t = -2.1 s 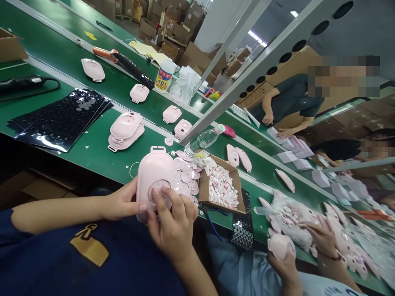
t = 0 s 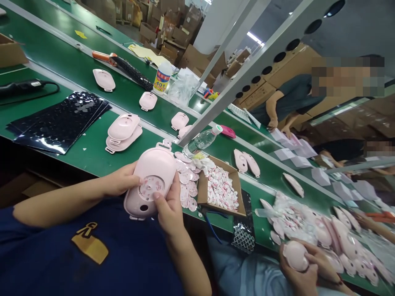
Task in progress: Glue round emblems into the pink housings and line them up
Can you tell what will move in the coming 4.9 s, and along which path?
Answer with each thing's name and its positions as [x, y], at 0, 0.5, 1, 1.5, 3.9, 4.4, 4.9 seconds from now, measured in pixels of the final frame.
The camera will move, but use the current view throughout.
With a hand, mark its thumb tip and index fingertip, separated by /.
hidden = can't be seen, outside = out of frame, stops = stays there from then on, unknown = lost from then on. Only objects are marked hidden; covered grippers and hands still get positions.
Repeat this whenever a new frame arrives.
pink oval housing: [151, 182] [156, 181] [118, 161] [137, 168] hidden hidden [119, 163]
small clear glue squeeze bottle: [160, 159] [160, 159] [160, 159] [164, 191] [157, 161] stops
round pink patterned disc: [151, 187] [153, 188] [118, 159] [138, 171] hidden hidden [119, 161]
left hand: [147, 179]/[156, 163] [150, 187]/[154, 164] [115, 158]/[116, 148] [130, 169]/[135, 152] unknown
right hand: [155, 191]/[173, 167] [157, 191]/[179, 172] [159, 169]/[171, 159] [161, 201]/[167, 184] [190, 171]/[191, 162] [205, 182]/[206, 178] [206, 189]/[206, 183]

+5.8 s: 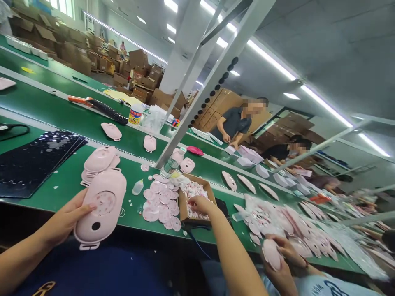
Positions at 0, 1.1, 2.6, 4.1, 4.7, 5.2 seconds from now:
pink oval housing: [101, 207] [130, 218] [133, 209] [133, 205] [89, 163] [119, 129]
round pink patterned disc: [103, 203] [132, 217] [133, 215] [126, 215] [89, 166] [117, 129]
small white emblem: hidden [126, 223] [133, 214] [126, 214] [89, 166] hidden
left hand: [99, 199]/[103, 188] [125, 217]/[133, 197] [124, 219]/[126, 191] [128, 218]/[129, 198] [93, 165]/[88, 159] [121, 119]/[121, 120]
right hand: [190, 209]/[190, 206] [133, 225]/[127, 218] [131, 220]/[150, 193] [132, 222]/[154, 194] [161, 218]/[168, 202] [160, 214]/[164, 202]

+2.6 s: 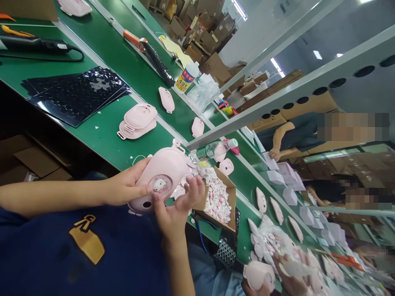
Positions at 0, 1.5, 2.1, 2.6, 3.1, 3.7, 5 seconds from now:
pink oval housing: [159, 179] [160, 175] [132, 113] [168, 82] [171, 99] stops
pink oval housing: [166, 99] [166, 99] [166, 99] [166, 99] [196, 106] hidden [150, 160]
round pink patterned disc: [160, 186] [154, 184] [129, 116] [163, 82] hidden hidden hidden
small white emblem: [159, 185] [154, 183] [129, 116] hidden hidden hidden hidden
left hand: [152, 187]/[157, 158] [157, 189]/[159, 167] [135, 117]/[129, 108] [173, 70]/[172, 72] [204, 101]/[203, 98] unknown
right hand: [159, 192]/[188, 175] [157, 193]/[186, 175] [180, 197]/[193, 186] [176, 190]/[185, 182] [175, 192]/[178, 184] [175, 192]/[176, 185] [176, 173]/[170, 171]

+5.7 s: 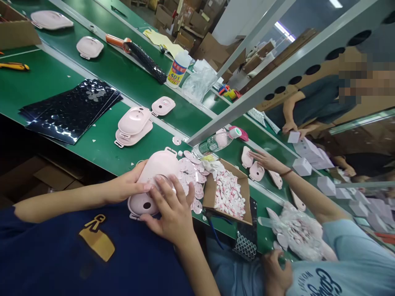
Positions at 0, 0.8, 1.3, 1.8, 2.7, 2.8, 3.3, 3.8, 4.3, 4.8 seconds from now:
pink oval housing: [154, 183] [155, 187] [156, 182] [158, 183] [127, 151] [126, 153] [150, 163] [151, 167] [153, 168] [154, 169]
small clear glue squeeze bottle: hidden hidden hidden hidden [168, 160] [174, 164] [167, 201] [162, 203] stops
round pink patterned disc: [158, 184] [156, 192] [158, 192] [159, 192] [129, 158] [128, 160] [149, 175] hidden hidden hidden
left hand: [151, 182]/[157, 159] [150, 192]/[160, 169] [153, 191]/[160, 166] [156, 188]/[158, 159] [129, 157]/[122, 133] [128, 159]/[120, 134] [139, 176]/[141, 149] [137, 177]/[140, 152] [138, 176]/[143, 151] [137, 177]/[145, 153]
right hand: [142, 214]/[150, 185] [156, 197]/[151, 190] [158, 195]/[155, 193] [164, 196]/[188, 173] [164, 163]/[172, 157] [166, 164]/[173, 157] [161, 205]/[166, 192] [161, 208]/[160, 195] stops

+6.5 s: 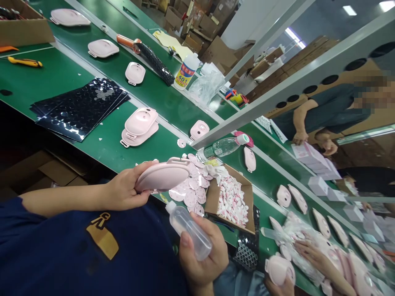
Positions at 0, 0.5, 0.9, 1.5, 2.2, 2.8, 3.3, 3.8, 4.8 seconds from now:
pink oval housing: [163, 176] [161, 180] [162, 182] [141, 162] [134, 160] [135, 165] [135, 169] [135, 175] [160, 193]
small clear glue squeeze bottle: [188, 231] [189, 231] [190, 232] [208, 195] [174, 158] stops
round pink patterned disc: hidden [160, 187] [161, 188] [141, 162] [134, 159] [135, 163] [136, 166] [137, 171] [164, 196]
left hand: [146, 188]/[157, 162] [153, 188]/[156, 157] [154, 190]/[158, 159] [140, 164]/[137, 145] [139, 161]/[139, 143] unknown
right hand: [183, 231]/[191, 216] [183, 231]/[194, 217] [183, 232]/[195, 217] [210, 198]/[204, 186] [170, 164]/[176, 157] [173, 163]/[188, 151] [230, 210]/[232, 208] [240, 209]/[240, 209] [162, 205]/[162, 194]

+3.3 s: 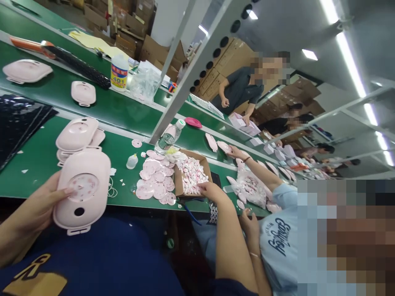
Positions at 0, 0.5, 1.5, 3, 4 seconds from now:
pink oval housing: [83, 190] [81, 198] [113, 204] [117, 200] [75, 127]
round pink patterned disc: [83, 187] [85, 192] [120, 203] [114, 213] [81, 122]
small white emblem: hidden hidden [111, 209] [115, 211] [81, 122]
left hand: [78, 187]/[79, 171] [76, 195]/[80, 174] [112, 207]/[115, 178] [112, 216]/[112, 180] [87, 122]/[80, 114]
right hand: [195, 187]/[197, 185] [200, 183]/[201, 183] [115, 213]/[111, 203] [120, 214]/[141, 181] [143, 194]/[145, 181]

